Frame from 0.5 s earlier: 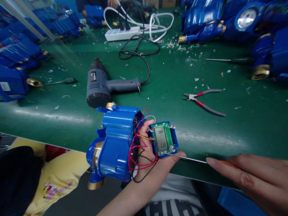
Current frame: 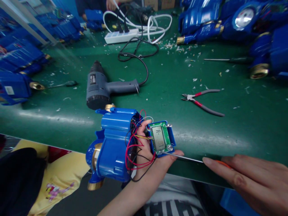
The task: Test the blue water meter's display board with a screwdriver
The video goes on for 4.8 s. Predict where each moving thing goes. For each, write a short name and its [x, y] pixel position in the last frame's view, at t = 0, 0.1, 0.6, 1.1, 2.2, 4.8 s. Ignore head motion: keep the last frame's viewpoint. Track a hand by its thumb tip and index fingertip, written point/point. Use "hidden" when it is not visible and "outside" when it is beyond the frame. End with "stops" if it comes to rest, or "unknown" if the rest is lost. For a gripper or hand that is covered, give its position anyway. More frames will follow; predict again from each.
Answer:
green LCD display board in blue holder: [161, 139] [161, 139] [161, 137] [160, 135] [158, 131] [159, 132]
left hand: [178, 150]/[148, 122] [177, 149]/[148, 122] [178, 146]/[150, 122] [175, 144]/[150, 120] stops

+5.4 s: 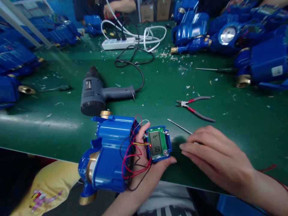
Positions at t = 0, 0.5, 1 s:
orange-handled screwdriver: [196, 136] [177, 126] [177, 126]
left hand: [176, 155]/[146, 125] [161, 145]/[149, 127] [166, 150]/[152, 127]
right hand: [187, 151]/[182, 150] [159, 169]/[169, 172] [153, 164]/[161, 164]

